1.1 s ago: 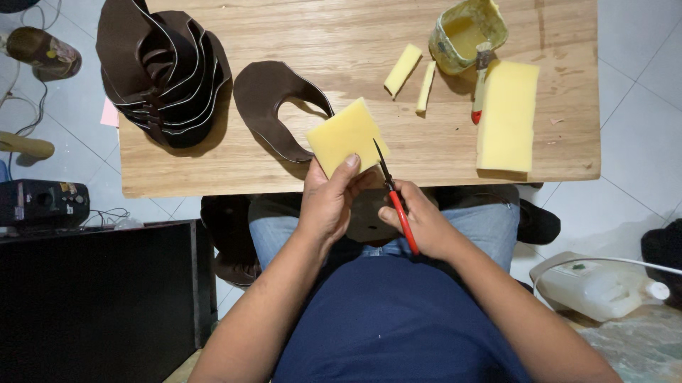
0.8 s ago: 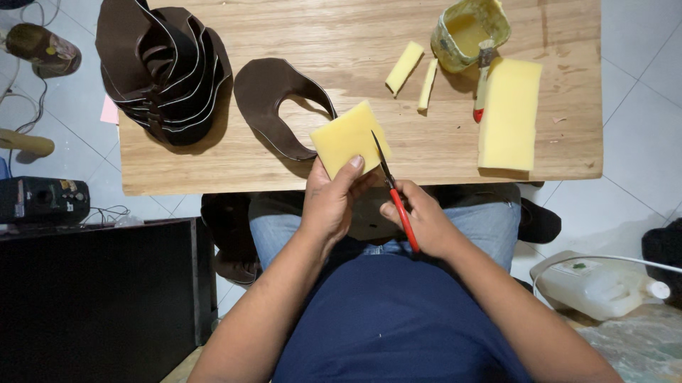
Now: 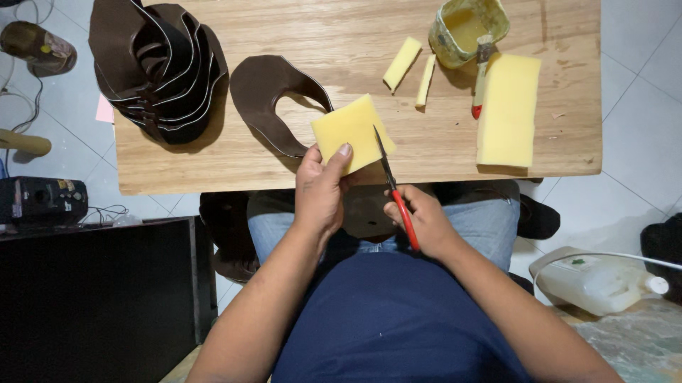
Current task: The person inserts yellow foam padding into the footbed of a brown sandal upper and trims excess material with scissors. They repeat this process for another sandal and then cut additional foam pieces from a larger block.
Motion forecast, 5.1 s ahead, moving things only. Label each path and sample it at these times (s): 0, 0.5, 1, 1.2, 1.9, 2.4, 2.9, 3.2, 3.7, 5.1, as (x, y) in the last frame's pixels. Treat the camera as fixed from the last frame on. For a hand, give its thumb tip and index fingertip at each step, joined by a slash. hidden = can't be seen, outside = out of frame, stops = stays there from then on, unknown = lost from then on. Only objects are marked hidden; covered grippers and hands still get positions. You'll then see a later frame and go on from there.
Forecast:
red-handled scissors: (393, 187) (399, 183) (397, 175) (399, 169) (392, 191) (394, 190) (395, 190) (394, 191) (396, 184) (394, 193)
yellow foam piece: (351, 134) (368, 157) (364, 146) (362, 143) (351, 137) (354, 143) (355, 143) (358, 147) (364, 155) (354, 144)
yellow foam strip: hidden hidden (391, 141) (401, 127) (429, 131) stops
yellow foam strip: hidden hidden hidden hidden hidden hidden hidden hidden (390, 152) (408, 154)
left hand: (343, 148)/(343, 136) (365, 168)/(366, 159) (360, 157)/(363, 152) (362, 152)/(364, 147) (353, 148)/(349, 134) (358, 154)/(359, 142) (349, 148)/(354, 138) (351, 152)/(355, 143) (360, 160)/(364, 151) (356, 149)/(358, 140)
right hand: (386, 206)/(390, 197) (387, 197)/(391, 184) (389, 190)/(392, 195) (390, 184)/(396, 194) (384, 210)/(388, 186) (385, 208)/(392, 193) (387, 209)/(396, 206) (385, 210)/(395, 203) (387, 201)/(394, 202) (385, 210)/(394, 204)

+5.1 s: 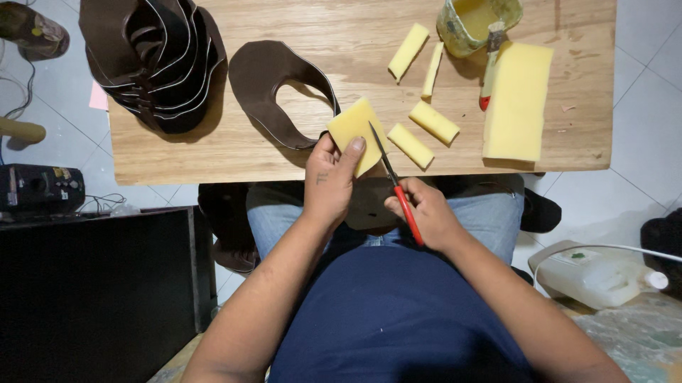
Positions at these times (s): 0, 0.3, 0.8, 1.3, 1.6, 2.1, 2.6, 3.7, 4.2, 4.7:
red-handled scissors: (396, 185) (396, 186) (398, 181) (398, 180) (401, 161) (399, 183) (398, 182) (401, 176) (414, 162) (400, 186)
yellow foam piece: (357, 135) (357, 137) (370, 151) (370, 151) (371, 131) (362, 123) (365, 128) (377, 143) (368, 134) (369, 151)
yellow foam strip: hidden hidden hidden (394, 146) (413, 107) (418, 115) stops
yellow foam strip: hidden hidden hidden hidden hidden hidden hidden (397, 137) (415, 104) (415, 104)
left hand: (359, 141)/(361, 131) (355, 138)/(354, 124) (372, 155)/(357, 124) (372, 154)/(363, 128) (373, 132)/(356, 101) (360, 131)/(349, 105) (364, 136)/(356, 109) (380, 150)/(364, 114) (355, 137)/(359, 102) (369, 159)/(367, 131)
right hand: (387, 203)/(396, 197) (388, 205)/(395, 204) (388, 199)/(393, 189) (391, 194)/(396, 206) (393, 173)/(396, 185) (389, 200)/(391, 188) (387, 200)/(395, 188) (388, 188)/(403, 193) (399, 170)/(398, 174) (388, 192)/(389, 199)

